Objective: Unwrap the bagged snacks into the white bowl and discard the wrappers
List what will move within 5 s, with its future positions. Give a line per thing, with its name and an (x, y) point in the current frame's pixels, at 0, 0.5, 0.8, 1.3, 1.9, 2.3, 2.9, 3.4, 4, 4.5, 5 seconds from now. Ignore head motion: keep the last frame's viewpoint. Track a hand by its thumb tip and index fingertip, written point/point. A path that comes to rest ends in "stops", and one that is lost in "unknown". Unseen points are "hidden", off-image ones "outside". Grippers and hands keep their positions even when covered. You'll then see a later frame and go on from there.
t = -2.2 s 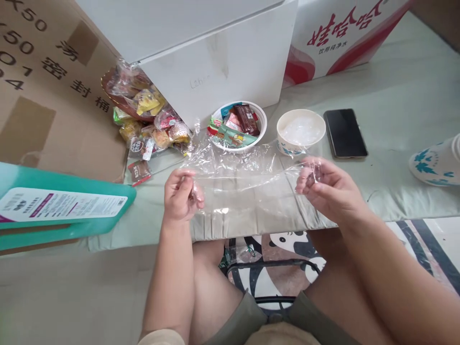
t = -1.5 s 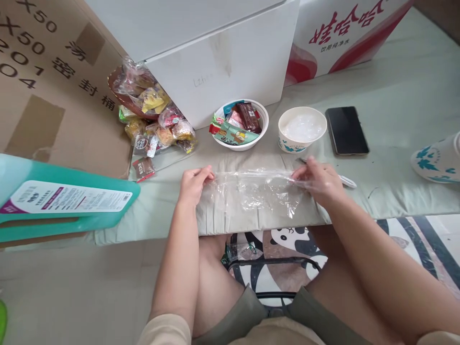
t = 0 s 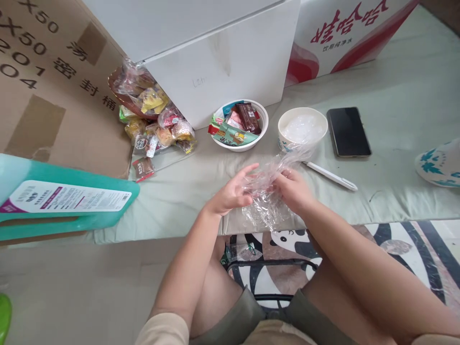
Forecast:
clear plastic wrap: (269, 187) (259, 195) (265, 199) (259, 185) (260, 185) (262, 169) (283, 108) (305, 129) stops
left hand: (252, 194)/(260, 168) (246, 180)/(246, 176) (233, 186)/(244, 187) (250, 181)/(243, 171) (247, 179)/(241, 173) (252, 176)/(247, 167) (279, 119)/(275, 118) (293, 130)/(300, 133) (295, 97)/(294, 107) (219, 164)/(209, 180) (155, 174)/(154, 194)
right hand: (264, 175)/(266, 176) (278, 180)/(284, 181) (278, 179)/(275, 165) (270, 185)/(270, 184) (277, 182)/(275, 173) (274, 188)/(282, 186) (285, 178)/(282, 172) (292, 181)/(287, 178) (294, 179)/(290, 178) (265, 196)/(262, 194) (165, 153)/(153, 150)

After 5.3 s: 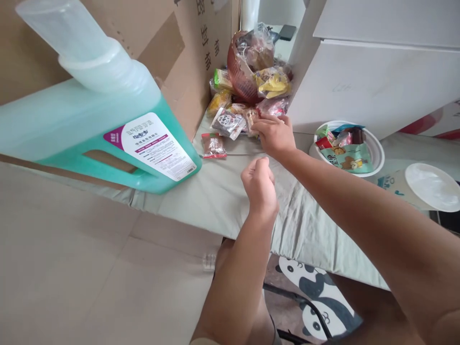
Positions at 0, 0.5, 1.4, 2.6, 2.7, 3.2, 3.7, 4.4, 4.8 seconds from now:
clear plastic wrap: (276, 125) (273, 126) (363, 215) (354, 217) (359, 220) (384, 228) (380, 230) (379, 218) (361, 222)
golden pastry snack: (276, 125) (273, 126) (364, 216) (352, 216) (357, 219) (373, 221) (363, 218) (376, 212) (365, 223)
left hand: (265, 155)/(256, 180) (284, 155)/(272, 180) (368, 217)/(372, 210) (355, 218)/(361, 204) (357, 214)/(360, 206) (374, 227)/(373, 219) (363, 224)/(363, 206) (357, 186)/(339, 187) (344, 197)/(336, 188)
right hand: (259, 130)/(249, 134) (262, 146)/(250, 138) (372, 225)/(376, 201) (366, 217)/(359, 209) (374, 217)/(367, 216) (421, 234)/(430, 235) (423, 241)/(431, 247) (431, 237)/(437, 241) (422, 229)/(432, 232)

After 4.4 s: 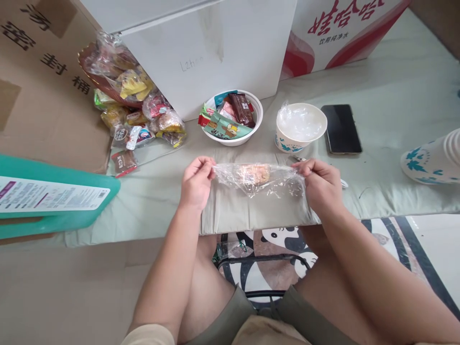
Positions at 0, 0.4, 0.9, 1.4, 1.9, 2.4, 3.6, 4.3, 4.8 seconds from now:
clear plastic wrap: (259, 178) (255, 186) (269, 179) (245, 170) (212, 179) (221, 184) (214, 193) (242, 189) (242, 201)
golden pastry snack: (254, 174) (257, 186) (263, 183) (258, 178) (253, 185) (270, 134) (244, 111) stops
left hand: (214, 162)/(211, 167) (219, 173)/(219, 167) (244, 187)/(241, 194) (214, 165)/(205, 183) (145, 153)/(149, 176) (158, 169)/(155, 179) (169, 188)/(169, 196) (198, 166)/(192, 170) (205, 165)/(202, 161)
right hand: (304, 177)/(305, 179) (304, 171)/(308, 171) (305, 157)/(307, 155) (249, 206)/(241, 198) (251, 199)/(250, 187) (251, 151)/(258, 120) (247, 179)/(251, 149) (286, 200)/(288, 181) (281, 177)/(282, 178)

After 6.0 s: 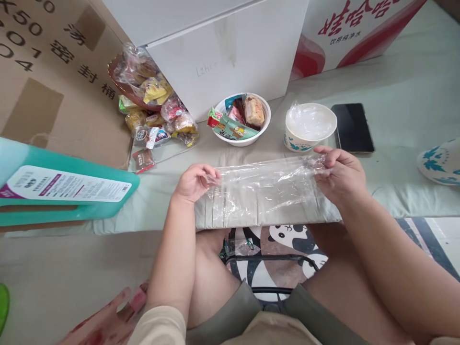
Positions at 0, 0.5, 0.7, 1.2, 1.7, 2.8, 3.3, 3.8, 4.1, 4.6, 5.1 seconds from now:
clear plastic wrap: (264, 187) (258, 189) (261, 201) (266, 175) (263, 180) (259, 182) (264, 175) (269, 178) (263, 176) (264, 167) (271, 178)
left hand: (209, 172)/(210, 177) (220, 185)/(220, 166) (234, 196)/(241, 178) (246, 176)/(243, 155) (260, 172)/(258, 171) (246, 176)/(239, 155) (255, 179)/(254, 172) (252, 173)/(247, 179) (250, 176)/(238, 160) (242, 165)/(231, 155) (272, 185)/(266, 191)
right hand: (318, 167)/(329, 167) (296, 182)/(297, 164) (288, 180)/(287, 168) (279, 174)/(284, 177) (276, 175)/(280, 177) (274, 179)/(281, 178) (275, 174)/(280, 174) (291, 169)/(285, 171) (277, 177)/(282, 163) (274, 177)/(283, 174) (271, 188)/(277, 176)

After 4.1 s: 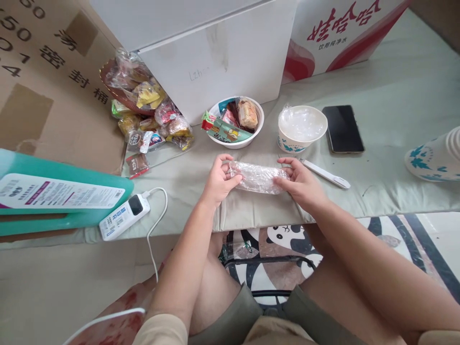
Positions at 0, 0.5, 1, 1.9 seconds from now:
left hand: (244, 178)/(232, 162) (236, 167)/(225, 157) (266, 186)/(260, 192) (229, 151)/(222, 147)
right hand: (271, 178)/(276, 164) (268, 178)/(277, 175) (265, 189)/(271, 178) (282, 139)/(291, 135)

